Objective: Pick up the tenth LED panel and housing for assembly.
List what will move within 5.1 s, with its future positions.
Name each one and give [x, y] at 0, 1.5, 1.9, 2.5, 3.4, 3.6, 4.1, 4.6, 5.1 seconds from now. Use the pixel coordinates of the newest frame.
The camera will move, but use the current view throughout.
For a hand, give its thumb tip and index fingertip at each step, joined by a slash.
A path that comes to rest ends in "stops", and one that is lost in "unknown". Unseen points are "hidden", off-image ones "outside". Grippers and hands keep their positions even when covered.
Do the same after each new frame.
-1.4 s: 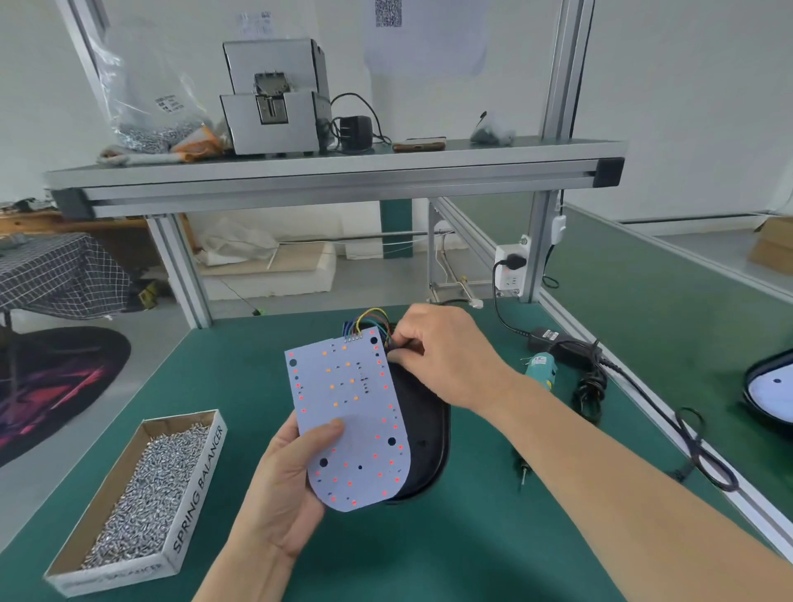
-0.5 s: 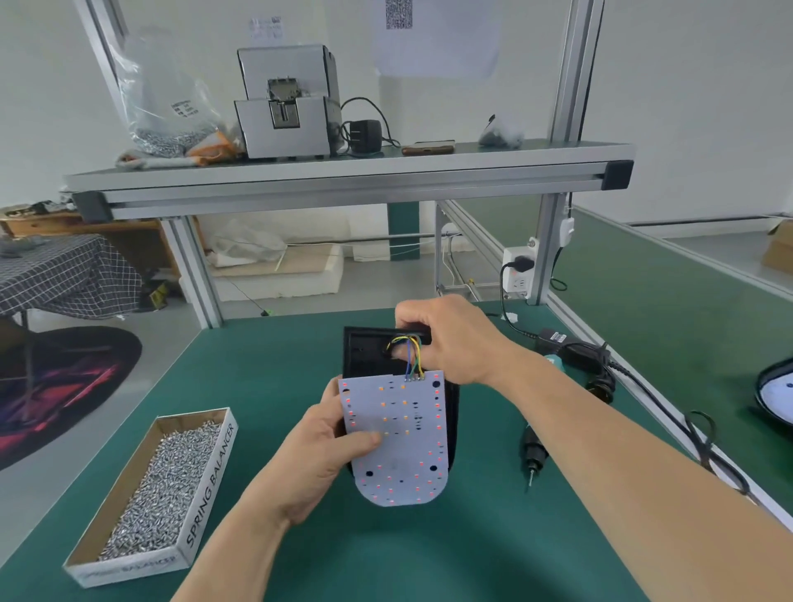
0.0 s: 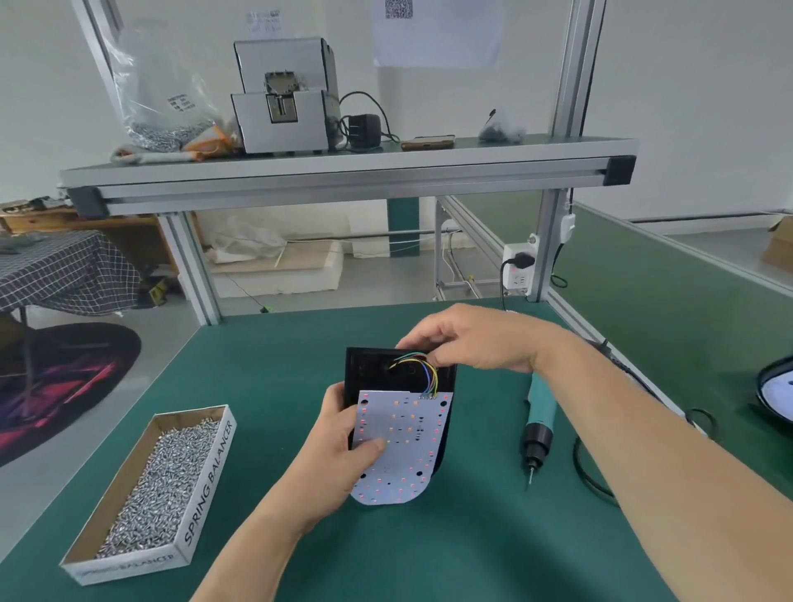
white LED panel: [399, 446] [426, 447] [419, 449] [418, 451] [393, 444] [400, 441] [392, 447] [413, 459] [400, 469]
black plastic lamp housing: [399, 397] [429, 397] [421, 401] [414, 403] [394, 416] [398, 419] [392, 447] [411, 459] [399, 470]
black cable with white connector: hidden hidden [482, 310] [483, 310] [482, 309] [481, 309] [481, 309] [472, 316] [459, 314]
left hand: [382, 438]/[410, 415] [393, 436]/[413, 431] [388, 443]/[419, 425] [389, 444]/[426, 421] [380, 439]/[400, 413] [390, 433]/[405, 405] [357, 391]/[338, 364] [378, 392]/[391, 399] [381, 415]/[374, 395]
right hand: [425, 360]/[402, 355] [463, 365]/[404, 368] [472, 384]/[412, 365] [418, 371]/[412, 360] [436, 366]/[435, 355] [426, 401]/[432, 400] [415, 391]/[428, 392] [423, 433]/[414, 430] [415, 432]/[406, 427]

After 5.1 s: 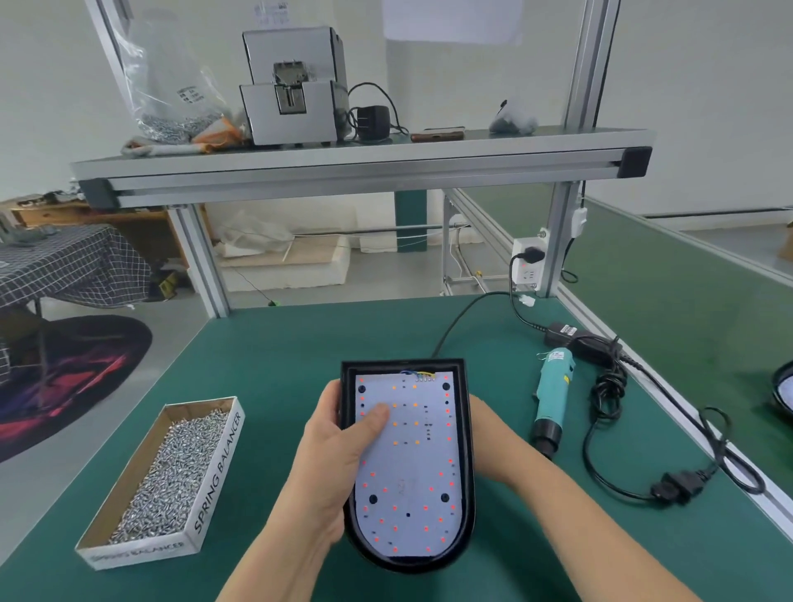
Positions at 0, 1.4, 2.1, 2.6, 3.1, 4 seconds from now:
white LED panel: [408, 462] [389, 432] [381, 463] hidden hidden hidden
black plastic lamp housing: [406, 463] [385, 426] [370, 452] [383, 447] [378, 452] [366, 423]
black cable with white connector: [468, 308] [469, 321] [484, 310] [485, 319] [465, 352] [443, 350]
left hand: [389, 408]/[382, 388] [369, 398]/[374, 379] [353, 442]/[358, 418] [336, 479]/[370, 447] [389, 458]/[401, 394] [371, 453]/[381, 416]
right hand: [423, 426]/[414, 421] [421, 401]/[403, 381] [433, 366]/[436, 385] [395, 388]/[431, 403] [378, 430]/[389, 453] [370, 427]/[390, 449]

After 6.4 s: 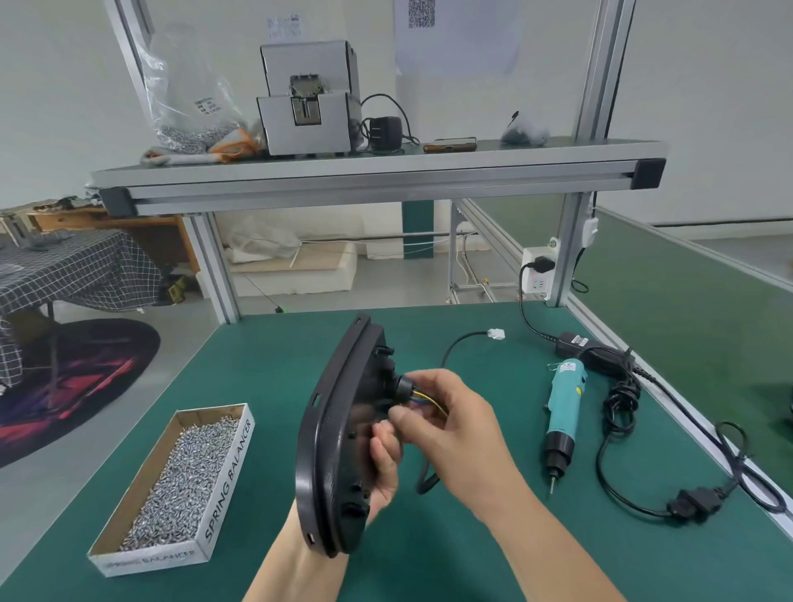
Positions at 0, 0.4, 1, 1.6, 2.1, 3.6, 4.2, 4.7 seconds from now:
black plastic lamp housing: hidden hidden [383, 466] [422, 448] [411, 446] [428, 464] stops
black cable with white connector: [446, 356] [446, 353] [444, 356] [439, 341] [411, 347] [363, 371] [422, 355] [422, 355]
right hand: [398, 408]/[399, 381] [402, 400]/[403, 381] [406, 429]/[402, 407] [434, 425]/[414, 368] [432, 432]/[402, 391] [438, 419]/[442, 397] [451, 462]/[454, 405] [450, 459]/[457, 407]

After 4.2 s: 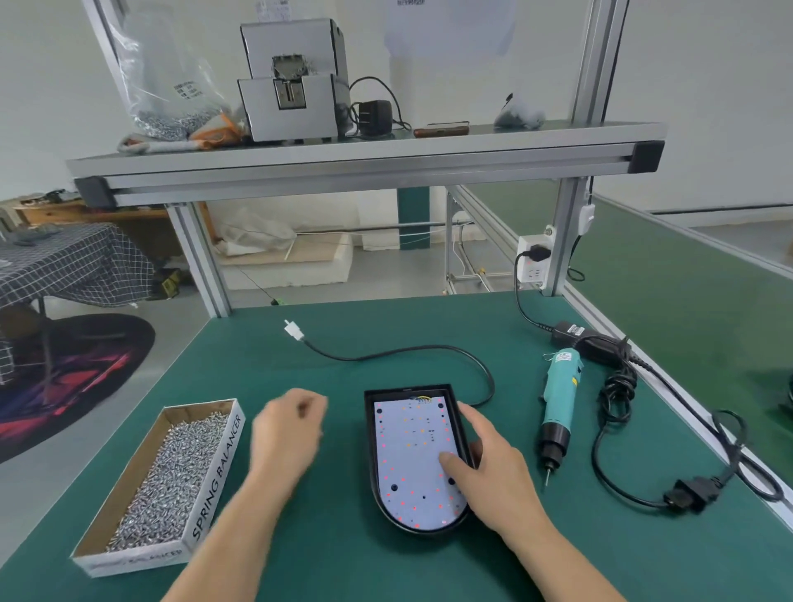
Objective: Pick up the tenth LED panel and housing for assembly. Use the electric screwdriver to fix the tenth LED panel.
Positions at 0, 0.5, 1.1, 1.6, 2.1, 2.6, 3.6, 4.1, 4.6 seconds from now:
teal electric screwdriver: [560, 402] [560, 402] [560, 402] [560, 402] [560, 402] [560, 402] [560, 402] [561, 405] [563, 385]
left hand: [319, 399]/[325, 407] [190, 455]/[203, 459] [184, 450]/[190, 461] [192, 415]/[203, 409] [212, 451]/[210, 450] [207, 442]/[187, 466] [433, 432]/[441, 427] [427, 430]/[424, 426] [439, 431]/[444, 433]
right hand: [445, 455]/[448, 397] [443, 452]/[451, 400] [444, 451]/[452, 401] [445, 452]/[452, 402] [444, 451]/[452, 403] [444, 452]/[452, 403] [438, 449]/[450, 416] [537, 375]/[567, 363] [536, 360]/[532, 360]

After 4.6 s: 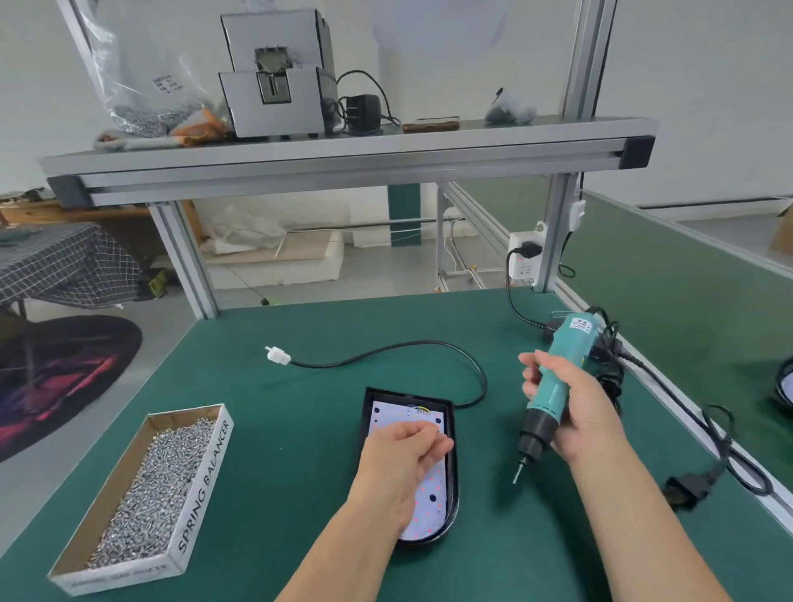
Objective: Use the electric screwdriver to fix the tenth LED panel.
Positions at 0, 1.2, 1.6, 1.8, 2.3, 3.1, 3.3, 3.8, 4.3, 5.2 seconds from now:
teal electric screwdriver: [556, 385] [537, 347] [536, 345] [544, 338] [534, 317] [493, 327] [486, 324] [493, 328] [525, 374] [548, 382]
few small silver screws: hidden [433, 428] hidden hidden hidden hidden hidden hidden [325, 456] [386, 460]
left hand: [432, 433]/[437, 435] [430, 439]/[432, 433] [431, 433]/[431, 428] [417, 426]/[405, 409] [398, 431]/[368, 446] [398, 434]/[386, 441] [396, 432]/[382, 439] [400, 431]/[383, 440] [332, 433]/[336, 432] [378, 477]/[393, 459]
right hand: [528, 359]/[525, 359] [509, 319]/[518, 337] [508, 321]/[516, 336] [516, 310]/[526, 325] [501, 295]/[511, 304] [460, 317]/[471, 328] [450, 318]/[461, 331] [458, 316]/[466, 329] [520, 330]/[517, 349] [537, 335]/[543, 358]

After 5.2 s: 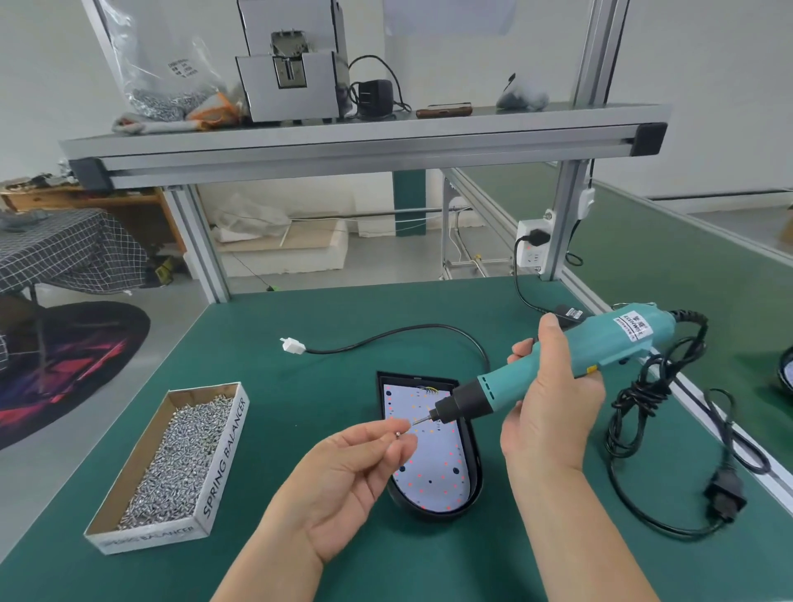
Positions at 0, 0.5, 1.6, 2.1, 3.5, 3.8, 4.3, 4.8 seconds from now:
teal electric screwdriver: [558, 360] [553, 364] [528, 371] [524, 370] [544, 335] [555, 353] [568, 351] [564, 342]
few small silver screws: [400, 433] [410, 438] hidden hidden hidden [352, 416] hidden hidden
left hand: [393, 448]/[407, 433] [405, 453]/[417, 443] [414, 401]/[367, 434] [413, 441]/[380, 437] [408, 412]/[375, 440] [353, 430]/[360, 394] [368, 398]/[377, 400] [386, 408]/[399, 403]
right hand: [547, 315]/[553, 337] [540, 322]/[545, 344] [489, 346]/[493, 368] [485, 350]/[492, 373] [510, 300]/[509, 322] [545, 308]/[550, 326] [559, 309]/[564, 330] [550, 300]/[558, 320]

